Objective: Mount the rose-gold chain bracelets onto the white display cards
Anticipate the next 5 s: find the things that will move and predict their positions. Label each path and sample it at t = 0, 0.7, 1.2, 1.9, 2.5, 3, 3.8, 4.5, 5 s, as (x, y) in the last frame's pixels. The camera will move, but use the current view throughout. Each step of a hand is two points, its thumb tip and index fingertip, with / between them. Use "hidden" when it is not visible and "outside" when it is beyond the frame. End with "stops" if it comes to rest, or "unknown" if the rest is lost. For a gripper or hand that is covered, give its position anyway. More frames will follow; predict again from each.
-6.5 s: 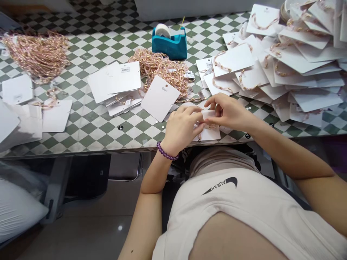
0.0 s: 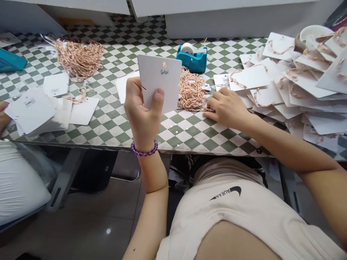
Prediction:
white display card: (160, 83) (164, 86) (182, 94) (200, 100) (214, 105) (229, 119) (233, 140) (236, 131) (236, 134)
rose-gold chain bracelet with tag: hidden hidden (224, 80) (203, 82) (213, 95) (231, 118) (231, 135) (232, 135) (233, 138)
left hand: (166, 90)/(153, 88) (173, 92)/(159, 89) (178, 92)/(174, 86) (180, 85)/(193, 80) (208, 102)/(209, 88) (222, 109)/(230, 101) (230, 116)/(233, 109) (218, 118)/(219, 95) (215, 117)/(218, 101)

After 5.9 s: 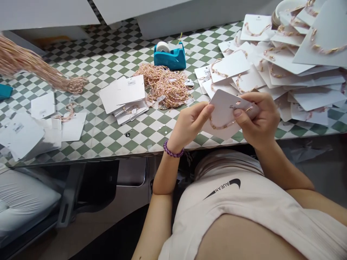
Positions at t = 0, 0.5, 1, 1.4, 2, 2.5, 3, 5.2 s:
white display card: (228, 115) (205, 101) (206, 102) (208, 104) (203, 102) (204, 104) (203, 106) (274, 93)
rose-gold chain bracelet with tag: (224, 124) (207, 113) (208, 115) (209, 116) (206, 116) (206, 117) (205, 119) (231, 119)
left hand: (217, 107)/(215, 119) (190, 98)/(197, 93) (189, 94)/(198, 94) (189, 98)/(199, 95) (186, 98)/(193, 95) (186, 98)/(192, 93) (186, 98)/(193, 96) (203, 116)/(201, 108)
right hand: (234, 111)/(235, 99) (238, 99)/(239, 73) (233, 99)/(231, 95) (228, 100)/(227, 93) (228, 96)/(224, 91) (227, 97)/(221, 98) (227, 100)/(220, 104) (241, 133)/(288, 77)

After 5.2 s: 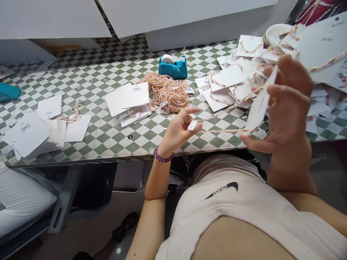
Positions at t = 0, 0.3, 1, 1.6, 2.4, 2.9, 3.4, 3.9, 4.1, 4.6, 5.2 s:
white display card: (261, 103) (246, 112) (228, 122) (203, 137) (204, 138) stops
rose-gold chain bracelet with tag: (228, 124) (223, 119) (217, 126) (201, 133) (201, 138) (201, 137) (200, 138) (198, 136) (196, 137) hidden hidden
left hand: (202, 121)/(200, 114) (188, 124)/(198, 121) (208, 112)/(216, 114) (191, 128)/(191, 125) (206, 144)/(204, 133) (201, 138)/(199, 135) (201, 137)/(199, 136) (198, 137)/(198, 135) (198, 138)/(198, 134) (197, 140)/(200, 131) (196, 140)/(200, 131)

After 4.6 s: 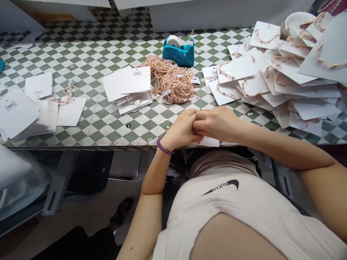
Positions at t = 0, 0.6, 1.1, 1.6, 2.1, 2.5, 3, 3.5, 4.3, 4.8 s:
left hand: (199, 134)/(203, 125) (198, 134)/(203, 125) (200, 133)/(202, 129) (201, 133)/(202, 128) (201, 133)/(200, 129) (199, 135)/(204, 122) (203, 134)/(202, 128) (204, 135)/(200, 130) (202, 133)/(203, 127) (206, 137)/(204, 131)
right hand: (197, 126)/(202, 131) (199, 130)/(201, 133) (206, 126)/(202, 133) (206, 129)/(204, 129) (201, 129)/(202, 131) (198, 127)/(202, 132) (205, 126)/(205, 126) (207, 134)/(206, 134) (209, 138)/(210, 135) (209, 137)/(208, 135)

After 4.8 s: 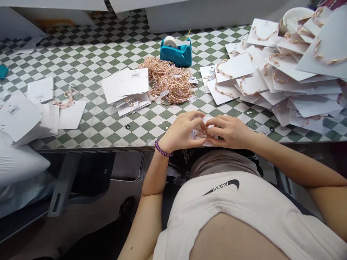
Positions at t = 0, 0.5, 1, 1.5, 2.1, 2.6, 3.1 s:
white display card: (204, 132) (204, 132) (205, 133) (205, 132) (204, 131) (204, 125) (202, 125)
rose-gold chain bracelet with tag: (202, 132) (202, 130) (202, 130) (202, 129) (202, 129) (203, 122) (205, 122)
left hand: (204, 137)/(203, 131) (204, 135)/(203, 126) (202, 132)/(200, 129) (202, 133)/(203, 127) (201, 130)/(203, 124) (201, 122)/(199, 125) (201, 121)/(199, 125)
right hand: (208, 137)/(207, 134) (209, 136)/(208, 135) (208, 135)/(208, 134) (210, 134)/(207, 135) (210, 133)/(207, 132) (209, 125)/(204, 125) unknown

